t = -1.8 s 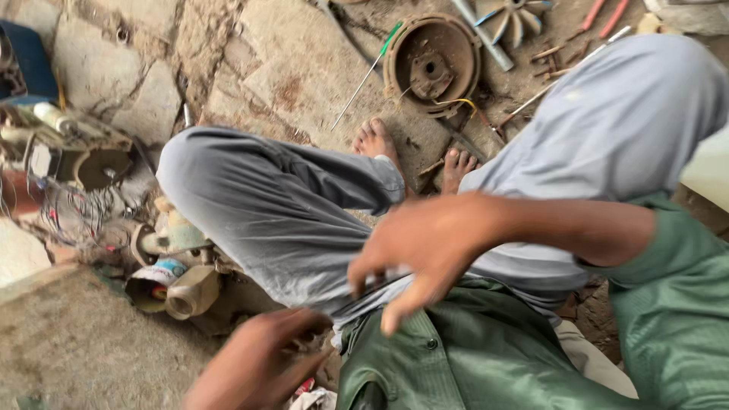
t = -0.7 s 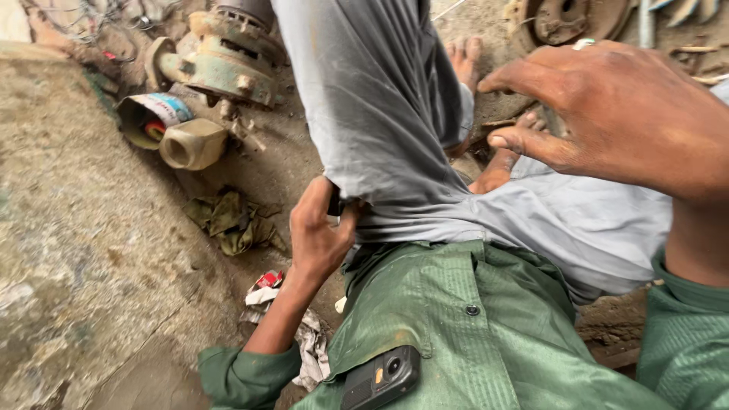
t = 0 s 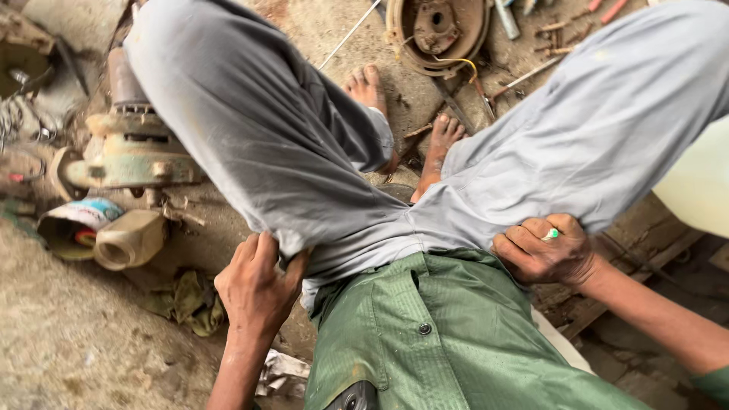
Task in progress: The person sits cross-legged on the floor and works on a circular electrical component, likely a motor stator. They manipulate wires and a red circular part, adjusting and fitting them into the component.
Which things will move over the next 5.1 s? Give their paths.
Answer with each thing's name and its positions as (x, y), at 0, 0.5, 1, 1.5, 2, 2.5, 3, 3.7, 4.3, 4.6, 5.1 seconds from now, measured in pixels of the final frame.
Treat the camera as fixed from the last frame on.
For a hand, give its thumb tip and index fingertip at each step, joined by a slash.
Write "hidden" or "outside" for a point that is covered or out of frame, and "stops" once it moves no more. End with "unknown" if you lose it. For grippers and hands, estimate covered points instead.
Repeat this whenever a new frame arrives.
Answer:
red horseshoe-shaped switch plate with yellow wires: (435, 34) (435, 34) (435, 34) (435, 34) (435, 34) (435, 34) (435, 34) (430, 41) (436, 63) (426, 69) (443, 77)
left hand: (302, 257)/(273, 252) (308, 258)/(289, 247) (298, 264)/(295, 251) (307, 270)/(285, 257) (293, 256)/(257, 261) (358, 67)/(324, 49) (392, 42)/(370, 21) outside (407, 13)/outside (412, 3)/outside (409, 14)/outside
right hand: (501, 238)/(506, 240) (444, 223)/(441, 208) (401, 339)/(372, 327) (400, 358)/(349, 352) (393, 368)/(349, 359) (363, 344)/(345, 339) (494, 65)/(509, 33) (436, 44)/(436, 26) (456, 51)/(458, 36) (412, 76)/(409, 23) (431, 77)/(434, 66)

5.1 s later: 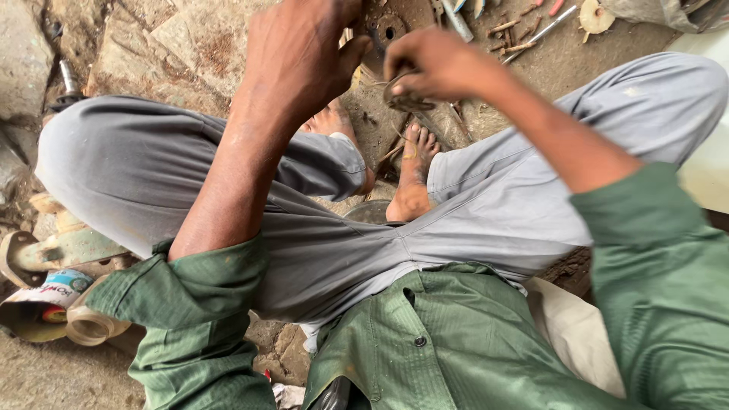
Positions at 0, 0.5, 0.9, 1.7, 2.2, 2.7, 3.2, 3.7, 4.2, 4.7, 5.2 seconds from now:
red horseshoe-shaped switch plate with yellow wires: (406, 93) (429, 47) (431, 23) (427, 4) outside (423, 30) (401, 5) (402, 10) (410, 17) (410, 14) (416, 18)
left hand: (362, 41)/(351, 22) (394, 71)/(381, 59) (383, 53)/(380, 50) (385, 35)/(386, 23) (401, 84)/(393, 74) (369, 55)/outside (347, 17)/outside (358, 31)/outside (374, 54)/outside (358, 26)/outside (356, 37)/outside
right hand: (394, 93)/(395, 81) (445, 32)/(438, 16) (427, 53)/(426, 17) (440, 29)/outside outside (441, 26)/(440, 34) (442, 21)/outside (429, 6)/outside outside outside outside

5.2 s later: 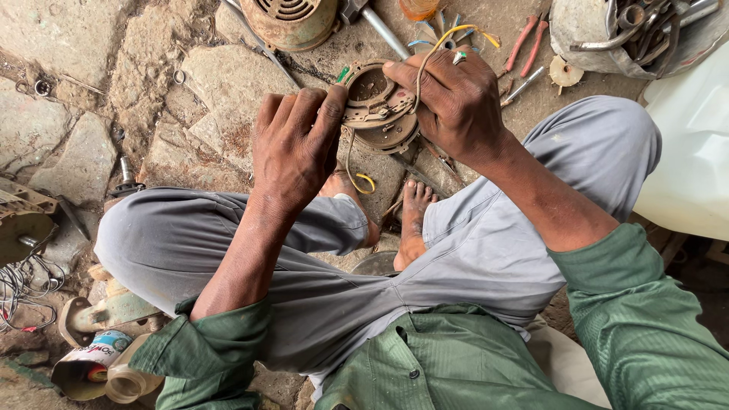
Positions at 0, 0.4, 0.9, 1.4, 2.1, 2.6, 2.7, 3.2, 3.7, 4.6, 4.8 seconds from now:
red horseshoe-shaped switch plate with yellow wires: (376, 109) (377, 112) (376, 113) (376, 113) (376, 115) (378, 119) (378, 123) (377, 124) (378, 124) (371, 126) (371, 126)
left hand: (339, 122)/(341, 85) (341, 118)/(343, 79) (336, 118)/(341, 76) (338, 120)/(342, 83) (338, 120)/(343, 82) (333, 121)/(342, 76) (335, 119)/(342, 76) (335, 122)/(340, 83) (337, 124)/(342, 84) (330, 114)/(331, 66) (322, 117)/(335, 75)
right hand: (410, 82)/(391, 66) (407, 84)/(392, 66) (403, 86)/(390, 64) (397, 89)/(389, 66) (397, 92)/(388, 66) (396, 96)/(390, 69) (396, 99)/(390, 71) (397, 101)/(390, 75) (401, 98)/(390, 75) (404, 96)/(391, 72) (406, 87)/(391, 68)

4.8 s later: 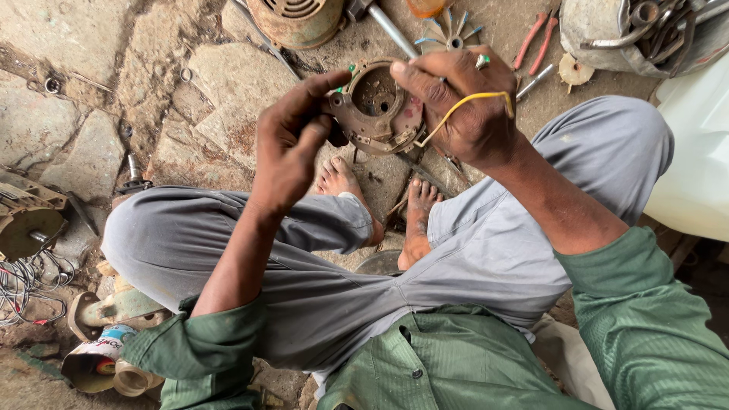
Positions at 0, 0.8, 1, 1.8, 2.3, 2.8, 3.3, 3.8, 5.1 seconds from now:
red horseshoe-shaped switch plate with yellow wires: (376, 125) (377, 127) (381, 123) (388, 107) (385, 105) (384, 113) (377, 116) (377, 113) (357, 101)
left hand: (327, 115)/(341, 73) (335, 102)/(346, 89) (343, 106)/(346, 82) (349, 122)/(354, 124) (346, 116)/(354, 107) (357, 124)/(352, 113) (341, 107)/(342, 121) (344, 103)/(341, 116) (352, 113)/(338, 113)
right hand: (412, 86)/(396, 67) (430, 98)/(429, 102) (407, 114)/(401, 125) (420, 95)/(407, 103) (412, 96)/(404, 99) (409, 105)/(398, 104) (401, 149)/(372, 96) (398, 141)/(387, 117) (405, 179)/(399, 167)

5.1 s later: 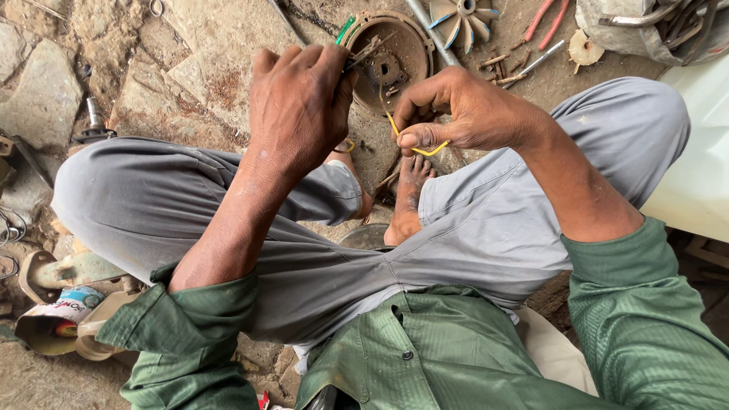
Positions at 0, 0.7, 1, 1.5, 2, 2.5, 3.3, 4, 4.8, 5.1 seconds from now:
red horseshoe-shaped switch plate with yellow wires: (359, 57) (331, 45) (325, 43) (311, 37) (306, 35) (316, 37) (306, 31) (307, 30) (338, 40) (365, 74)
left hand: (351, 71)/(336, 69) (320, 59)/(308, 56) (316, 60)/(303, 61) (299, 51)/(288, 60) (297, 54)/(284, 63) (305, 54)/(292, 60) (299, 52)/(284, 57) (295, 50)/(283, 51) (325, 49)/(315, 47) (354, 84)/(347, 82)
right hand: (404, 151)/(398, 136) (418, 126)/(412, 128) (439, 83)/(416, 104) (429, 83)/(435, 71) (422, 84)/(424, 48) (436, 64)/(429, 61) (440, 55)/(439, 28) (449, 58)/(455, 50) (431, 90)/(417, 50) (451, 116)/(431, 51)

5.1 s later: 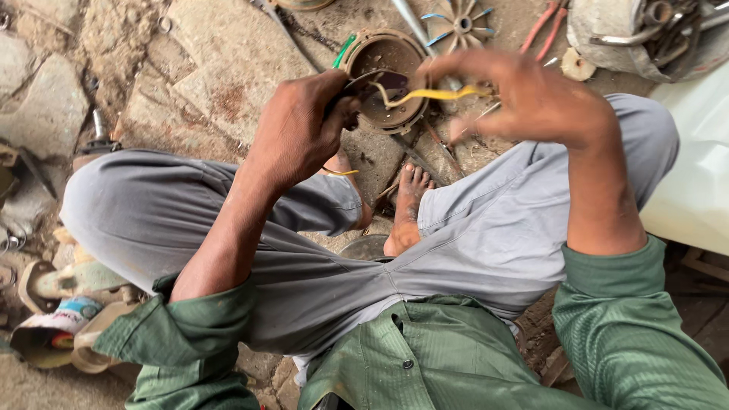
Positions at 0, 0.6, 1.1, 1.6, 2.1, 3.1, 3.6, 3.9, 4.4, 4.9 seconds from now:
red horseshoe-shaped switch plate with yellow wires: (367, 89) (383, 112) (398, 97) (388, 98) (372, 98) (368, 96) (370, 96) (370, 94) (380, 93) (389, 99)
left hand: (356, 99)/(349, 96) (379, 116)/(376, 109) (357, 109)/(366, 91) (372, 112)/(371, 97) (370, 100)/(359, 100) (366, 100)/(356, 98) (371, 100)/(350, 104) (363, 100)/(347, 98) (363, 97)/(361, 99) (365, 104)/(371, 91)
right hand: (449, 130)/(430, 68) (411, 108)/(411, 94) (427, 83)/(429, 86) (423, 90)/(417, 84) (399, 101)/(403, 91) (398, 95)/(401, 84) (398, 96)/(399, 87) (393, 97)/(398, 92) (408, 80)/(404, 84) (408, 75)/(412, 88)

